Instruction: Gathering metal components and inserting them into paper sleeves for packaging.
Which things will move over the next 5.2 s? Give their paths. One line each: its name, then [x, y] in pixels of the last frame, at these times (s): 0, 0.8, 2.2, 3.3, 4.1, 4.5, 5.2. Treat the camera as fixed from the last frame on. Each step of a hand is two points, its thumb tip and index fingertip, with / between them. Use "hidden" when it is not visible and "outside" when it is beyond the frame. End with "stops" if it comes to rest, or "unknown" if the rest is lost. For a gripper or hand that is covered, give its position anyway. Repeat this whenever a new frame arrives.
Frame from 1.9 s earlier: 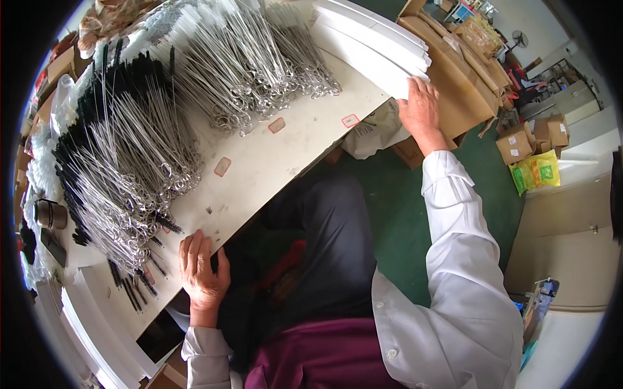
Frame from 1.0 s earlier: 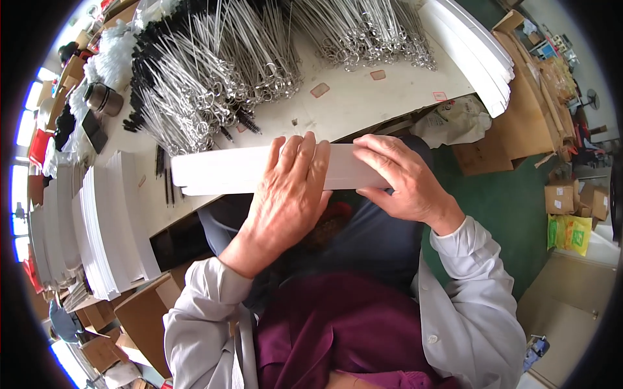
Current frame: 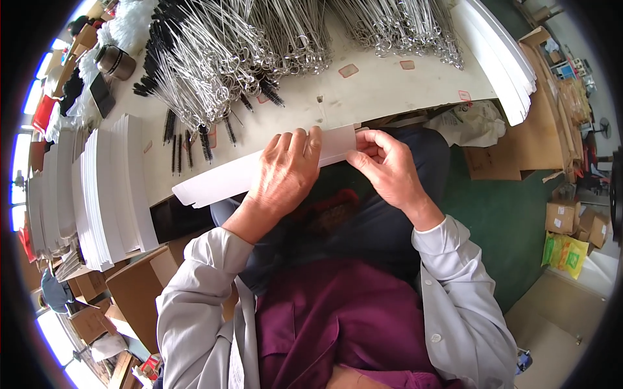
long white paper box: [268, 168] [263, 175] [278, 128] [290, 139] [287, 139] [290, 164] [276, 205]
left hand: [308, 164]/[314, 129] [309, 174]/[311, 138] [302, 139]/[288, 103] [248, 176]/[249, 139] [238, 178]/[239, 148] [250, 208]/[242, 171] [301, 214]/[279, 194]
right hand: [347, 153]/[352, 138] [355, 154]/[354, 139] [342, 122]/[325, 94] [363, 125]/[353, 91] [356, 127]/[348, 94] [358, 135]/[345, 121] [317, 183]/[318, 159]

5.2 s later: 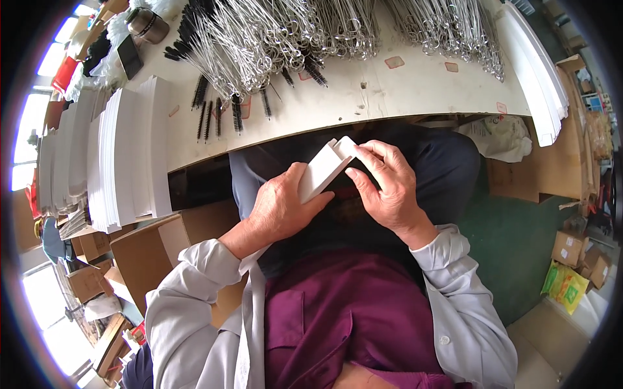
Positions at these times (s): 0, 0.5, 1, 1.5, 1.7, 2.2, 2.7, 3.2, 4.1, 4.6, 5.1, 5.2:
long white paper box: [304, 187] [304, 191] [309, 193] [313, 193] [314, 193] [316, 199] [309, 198] [307, 199] [303, 193] [272, 199] [176, 146] [182, 148]
left hand: [327, 199]/[307, 175] [325, 201]/[307, 168] [331, 201]/[327, 163] [333, 199]/[321, 180] [332, 197]/[321, 175] [332, 196]/[316, 156] [329, 202]/[317, 178] [327, 204]/[316, 175] [329, 199]/[314, 171] [305, 204]/[282, 171] [175, 100]/[158, 110] [178, 95]/[158, 105]
right hand: [350, 170]/[356, 146] [336, 180]/[339, 172] [332, 189]/[333, 190] [331, 191]/[332, 174] [329, 193]/[331, 175] [323, 186]/[324, 182] [332, 175]/[334, 178] [331, 174]/[334, 181] [324, 193]/[324, 168] [329, 167]/[327, 150] [375, 132]/[377, 125] [423, 113]/[425, 105]

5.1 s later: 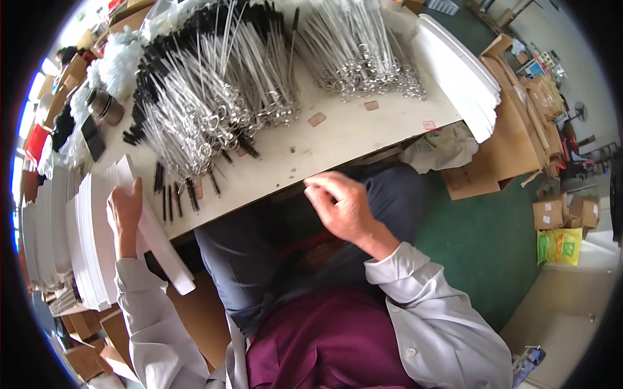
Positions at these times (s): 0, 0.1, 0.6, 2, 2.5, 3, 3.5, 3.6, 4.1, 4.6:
long white paper box: [148, 226] [154, 227] [158, 172] stops
bunch of white-bristled wire brushes: hidden hidden hidden [378, 50] [385, 28] outside outside outside [373, 114] [370, 111]
left hand: [140, 181]/[126, 191] [142, 177]/[126, 186] [209, 220]/[190, 199] [380, 77]/[375, 72] [383, 40]/[376, 44] outside outside outside [359, 203]/[357, 200] [292, 145]/[292, 142]
right hand: [313, 187]/[313, 180] [352, 158]/[353, 150] [396, 80]/[403, 69] [397, 68]/[393, 73] [391, 65]/[401, 57] [371, 68]/[381, 50] [389, 49]/[389, 47] [396, 54]/[371, 62] [385, 90]/[354, 88] [373, 97]/[349, 102]

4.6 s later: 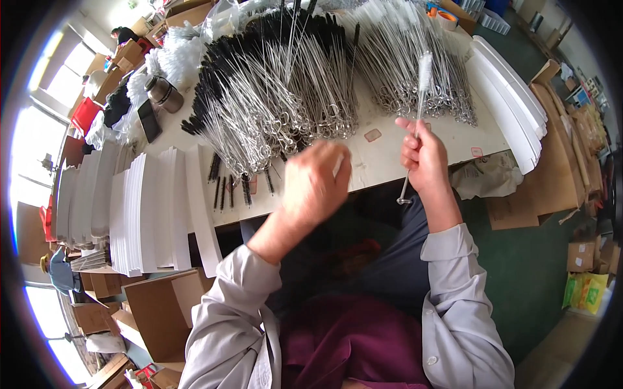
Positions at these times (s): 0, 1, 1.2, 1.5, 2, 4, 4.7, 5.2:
bunch of white-bristled wire brushes: [418, 131] [399, 138] [397, 137] [396, 137] [398, 135] [352, 127] [334, 195] [341, 202]
bunch of black-bristled wire brushes: hidden [292, 48] [293, 50] [289, 55] [291, 59] [298, 175] [328, 191] [339, 200]
left hand: [342, 158]/[343, 155] [314, 112]/[314, 111] [317, 119]/[313, 112] [317, 130]/[315, 117] [312, 118]/[310, 116] [175, 100]/[200, 112] [268, 140]/[266, 147] [278, 199]/[277, 188]
right hand: [421, 118]/[399, 121] [395, 134]/[382, 138] [394, 134]/[383, 141] [394, 133]/[382, 142] [395, 134]/[383, 143] [355, 132]/[341, 154] [349, 208]/[335, 219] [350, 216]/[341, 229]

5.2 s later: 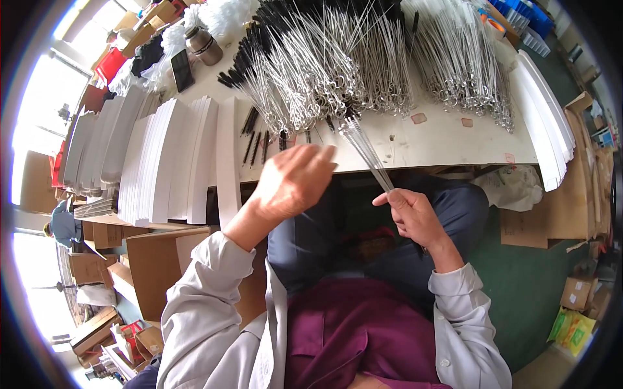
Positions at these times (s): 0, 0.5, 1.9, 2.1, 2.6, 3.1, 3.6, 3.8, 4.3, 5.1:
long white paper box: [227, 162] [226, 160] [214, 151] [215, 149] [254, 151] [255, 156] [299, 163] [308, 186] [323, 231] [322, 236]
bunch of white-bristled wire brushes: [382, 177] [382, 182] [337, 211] [339, 211] [344, 203] [354, 191] [360, 196] [362, 198] [368, 204] [368, 203]
bunch of black-bristled wire brushes: [380, 175] [380, 180] [340, 213] [342, 213] [346, 206] [357, 195] [363, 201] [366, 203] [373, 209] [373, 214]
left hand: [321, 161]/[323, 148] [248, 182]/[223, 186] [240, 139]/[249, 122] [250, 140]/[264, 125] [295, 152]/[309, 150] [275, 147]/[297, 147] [355, 209]/[359, 209] [353, 247]/[356, 220] [335, 238]/[335, 206] [336, 243]/[335, 212]
right hand: [390, 193]/[376, 205] [390, 193]/[381, 213] [356, 225]/[360, 255] [358, 224]/[364, 255] [348, 207]/[354, 233] [368, 206]/[372, 204] [355, 195]/[371, 190] [363, 202]/[382, 194] [379, 186]/[386, 181] [387, 190]/[383, 192]

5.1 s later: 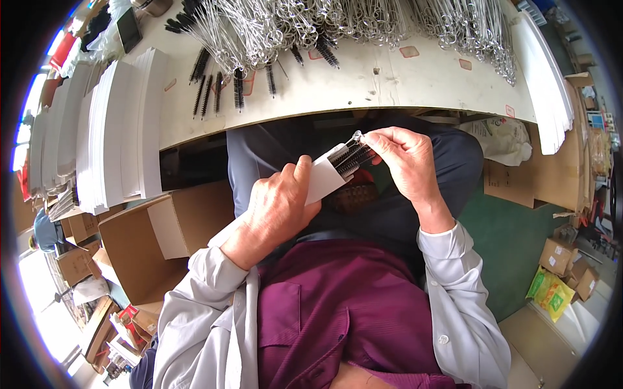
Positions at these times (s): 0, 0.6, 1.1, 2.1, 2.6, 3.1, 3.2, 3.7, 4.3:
long white paper box: [290, 196] [292, 200] [291, 201] [307, 195] [308, 193] [309, 193] [312, 194] [325, 187] [317, 186]
left hand: [310, 197]/[306, 161] [314, 204]/[316, 165] [313, 204]/[313, 164] [319, 202]/[311, 166] [327, 202]/[318, 158] [331, 205]/[325, 151] [333, 206]/[328, 152] [331, 199]/[334, 163] [332, 197]/[320, 154]
right hand: [369, 133]/[364, 136] [366, 130]/[365, 137] [366, 141]/[360, 143] [336, 181]/[341, 145] [335, 188]/[335, 158] [351, 179]/[342, 163] [349, 175]/[342, 158] [344, 170]/[347, 168] [332, 177]/[338, 177]

